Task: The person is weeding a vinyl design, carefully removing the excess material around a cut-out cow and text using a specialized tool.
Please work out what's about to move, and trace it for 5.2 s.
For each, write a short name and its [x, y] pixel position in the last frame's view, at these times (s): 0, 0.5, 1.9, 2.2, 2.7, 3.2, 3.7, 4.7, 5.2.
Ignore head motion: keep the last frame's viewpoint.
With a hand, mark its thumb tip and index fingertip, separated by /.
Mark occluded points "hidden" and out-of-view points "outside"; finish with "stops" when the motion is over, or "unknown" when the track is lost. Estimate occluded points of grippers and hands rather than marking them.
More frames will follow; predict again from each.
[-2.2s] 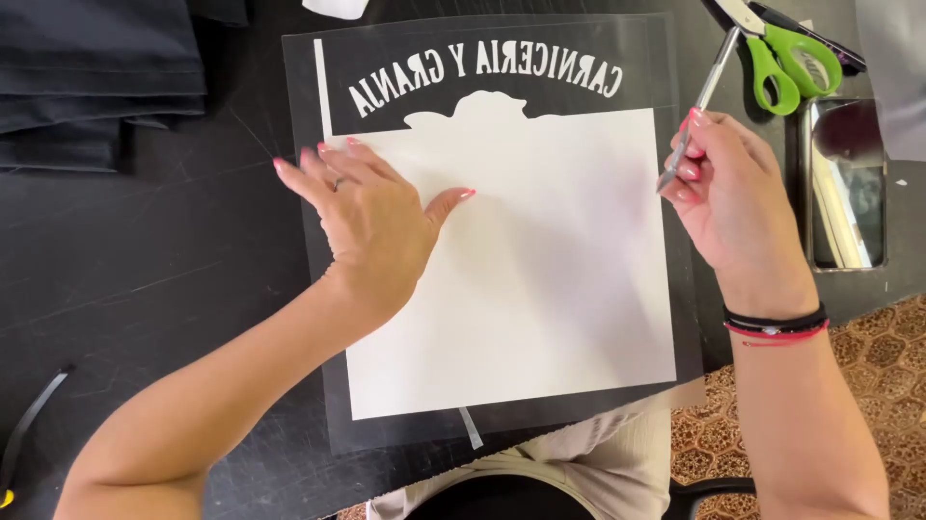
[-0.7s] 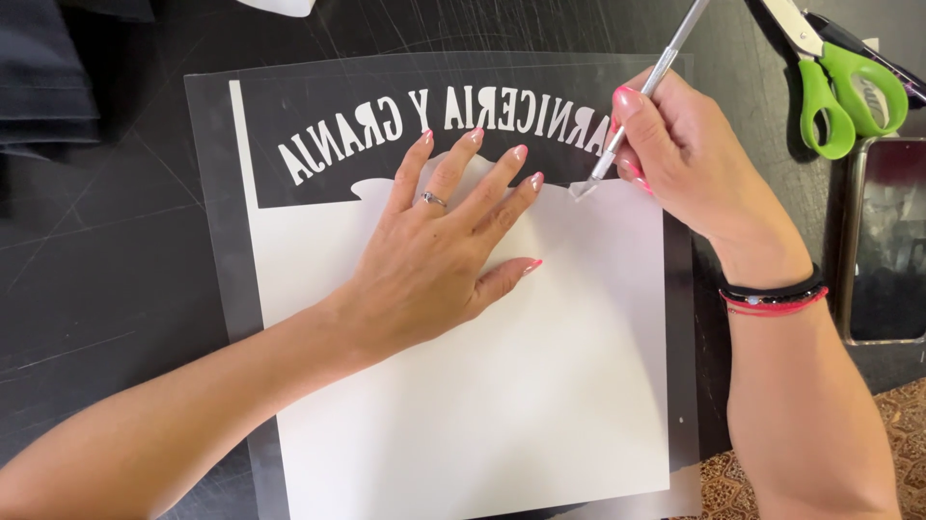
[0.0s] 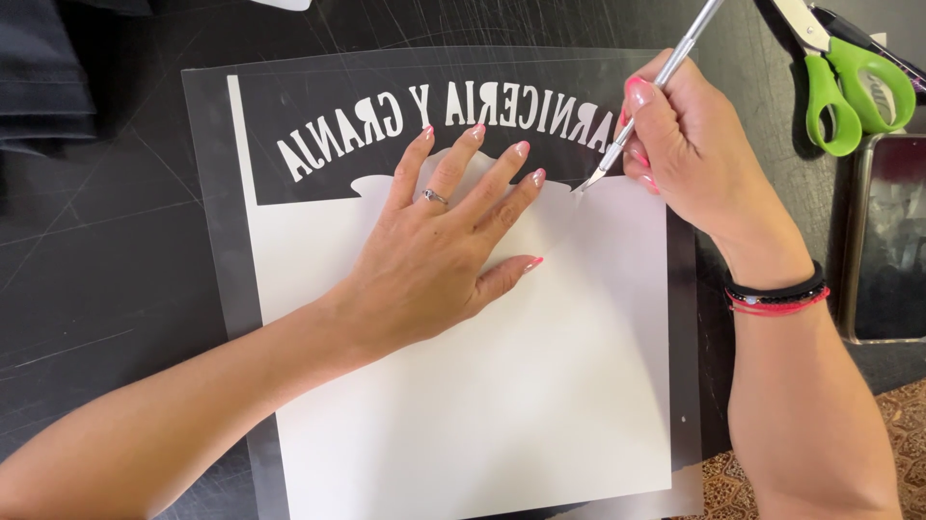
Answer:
silver craft knife: [651, 92] [651, 94] [676, 193] [631, 162] [640, 200] [628, 204] [613, 200] [638, 200] [369, 82]
left hand: [540, 257]/[539, 175] [541, 257]/[539, 175] [559, 298]/[557, 182] [561, 293]/[555, 179] [559, 295]/[545, 168] [560, 292]/[531, 165] [558, 292]/[530, 165] [347, 198]/[335, 154] [351, 240]/[302, 185]
right hand: [633, 83]/[637, 118] [627, 104]/[636, 141] [591, 199]/[590, 179] [600, 179]/[588, 193] [625, 187]/[599, 233] [553, 214]/[567, 220] [620, 220]/[560, 224] [573, 216]/[561, 203] [322, 101]/[348, 137]

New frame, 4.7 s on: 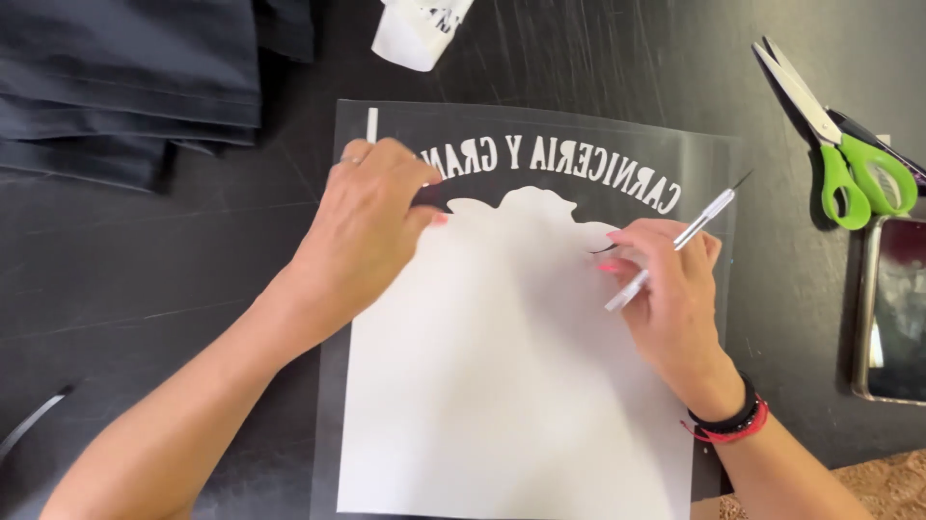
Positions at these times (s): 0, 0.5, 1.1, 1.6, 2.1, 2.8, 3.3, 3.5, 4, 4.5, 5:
silver craft knife: [679, 243] [491, 131] [457, 126] [447, 133] [501, 103] [508, 102] [512, 103] [516, 100] stops
white vinyl design on clear backing sheet: [527, 329] [521, 331] [512, 308] [511, 305] [511, 306] [506, 313] [510, 311] [517, 312] stops
left hand: [436, 217]/[435, 181] [432, 252]/[405, 202] [440, 249]/[409, 209] [441, 240]/[415, 208] [438, 234]/[425, 231] [390, 232]/[409, 260] [415, 239]/[435, 254] [420, 260]/[454, 263] [422, 287]/[472, 279] [408, 250]/[436, 273] [419, 270]/[417, 292]
right hand: [620, 252]/[614, 239] [456, 140]/[464, 167] [431, 125]/[460, 154] [419, 131]/[455, 176] [479, 90]/[480, 140] [490, 91]/[484, 131] [499, 86]/[486, 129] [509, 86]/[489, 129] [520, 81]/[495, 128] [512, 84]/[492, 131] [509, 88]/[491, 135]

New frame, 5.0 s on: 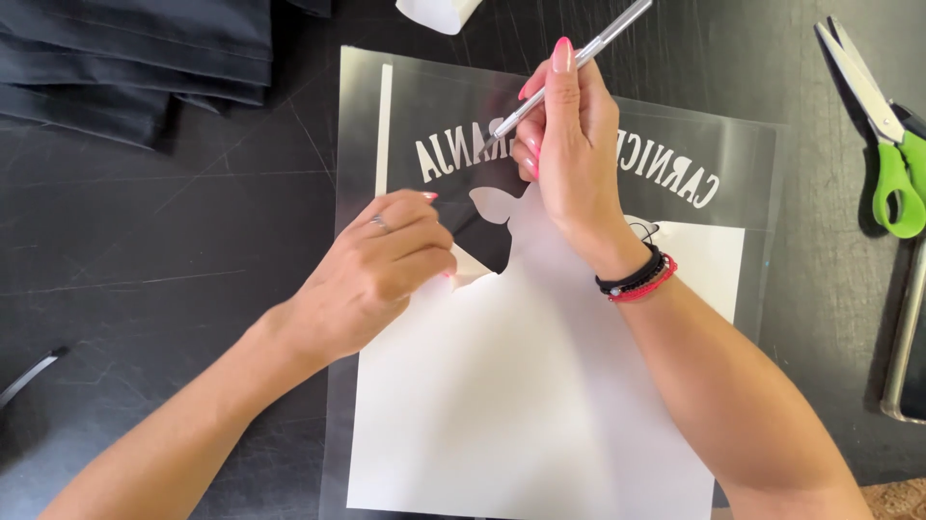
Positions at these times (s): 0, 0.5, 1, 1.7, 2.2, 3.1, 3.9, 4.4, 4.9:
silver craft knife: [570, 74] [508, 137] [493, 145] [538, 106] [547, 96] [522, 128] [472, 210] [464, 216] [473, 222]
white vinyl design on clear backing sheet: [550, 299] [540, 313] [538, 313] [535, 312] [533, 302] [532, 313] stops
left hand: [443, 248]/[440, 272] [399, 214]/[386, 195] [416, 199]/[422, 184] [458, 253]/[465, 268] [429, 281]/[400, 304] [400, 283]/[415, 307] [414, 284]/[421, 307] [447, 324]/[440, 332] [437, 307]/[456, 318]
right hand: [563, 51]/[533, 106] [462, 139]/[482, 159] [447, 160]/[469, 179] [501, 89]/[497, 114] [525, 77]/[527, 122] [491, 119]/[466, 147] [424, 217]/[428, 212] [416, 221]/[421, 223] [431, 213]/[375, 180]

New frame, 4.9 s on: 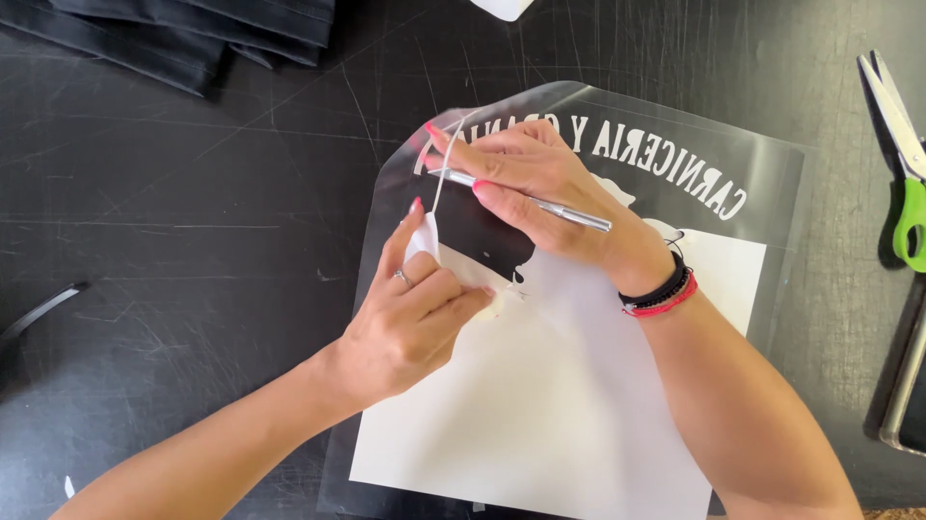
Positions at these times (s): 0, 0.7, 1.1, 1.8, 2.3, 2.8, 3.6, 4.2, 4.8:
silver craft knife: [521, 198] [564, 168] [554, 164] [557, 169] [576, 161] hidden hidden [453, 307] [554, 385]
white vinyl design on clear backing sheet: [561, 296] [566, 297] [567, 294] [570, 300] [573, 303] [587, 309] [580, 315] [563, 308] [576, 298]
left hand: [469, 281]/[487, 294] [472, 281]/[471, 290] [466, 291]/[448, 333] [455, 329]/[456, 355] [467, 342]/[468, 357] [456, 390]/[454, 277] [403, 344]/[411, 257] [348, 329]/[407, 258] [399, 299]/[410, 251]
right hand: [483, 184]/[430, 146] [565, 108]/[483, 111] [555, 105]/[479, 116] [562, 112]/[484, 124] [600, 94]/[497, 117] outside/[827, 66] [573, 322]/[563, 258] [465, 287]/[429, 310] [520, 389]/[519, 409]

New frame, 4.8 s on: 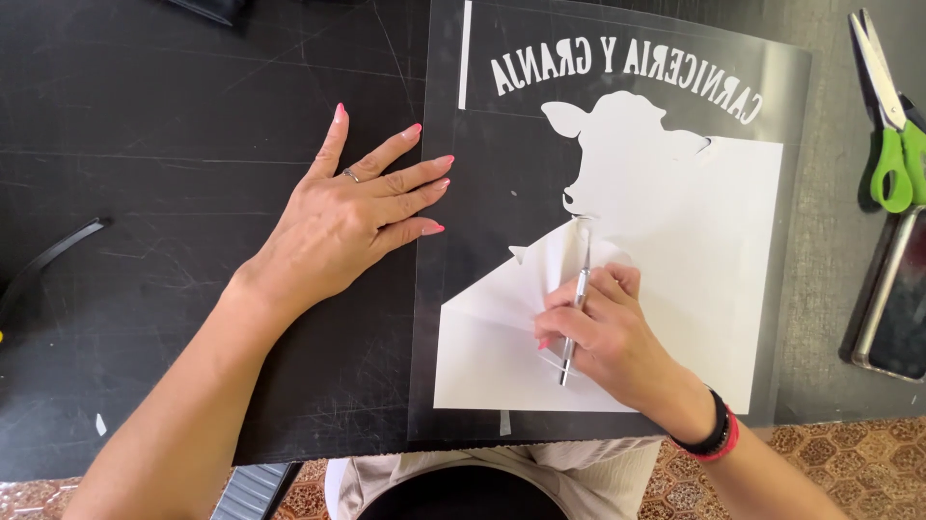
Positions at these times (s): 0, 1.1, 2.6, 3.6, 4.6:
silver craft knife: [577, 312] [604, 346] [668, 367] [530, 410] [740, 310]
white vinyl design on clear backing sheet: [603, 224] [607, 225] [613, 224] [591, 232] [625, 236]
left hand: [436, 227]/[445, 180] [518, 284]/[548, 236] [520, 291]/[557, 236] [458, 395]/[484, 238] [534, 275]/[551, 245]
right hand: [544, 318]/[545, 335] [564, 347]/[569, 358] [607, 396]/[619, 371] [485, 396]/[477, 372] [678, 281]/[697, 256]

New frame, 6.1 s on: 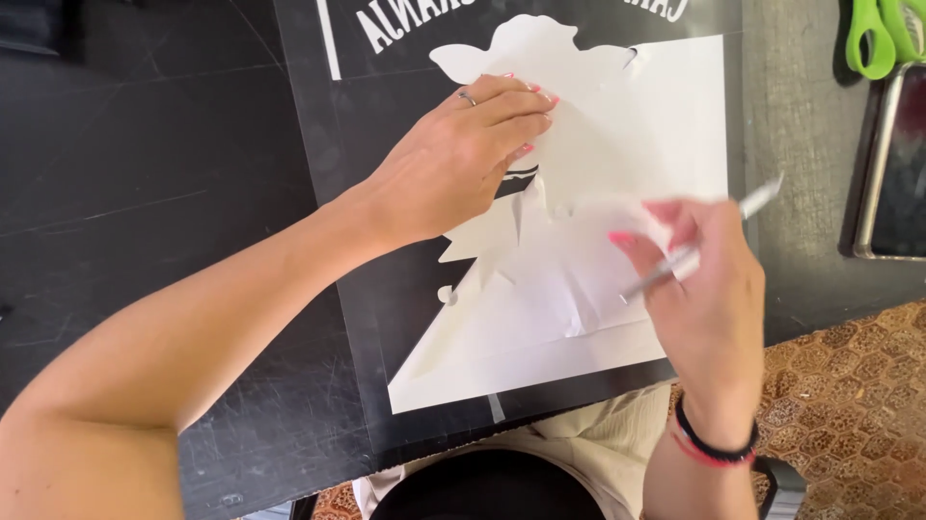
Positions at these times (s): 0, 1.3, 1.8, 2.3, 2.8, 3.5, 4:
silver craft knife: [700, 243] [636, 198] [636, 192] [635, 158] [634, 142] [619, 145] [636, 151]
white vinyl design on clear backing sheet: [532, 176] [531, 168] [533, 167] [532, 176] [533, 167] [541, 157] [540, 167]
left hand: [516, 141]/[548, 129] [540, 175]/[567, 127] [525, 151]/[575, 144] [541, 171]/[580, 89] [569, 185]/[580, 125] [542, 136]/[582, 76] [573, 175]/[591, 112]
right hand: [617, 237]/[658, 233] [594, 203]/[631, 212] [588, 181]/[629, 204] [560, 159]/[623, 171] [618, 161]/[629, 153] [554, 154]/[608, 158] [603, 171]/[629, 160]

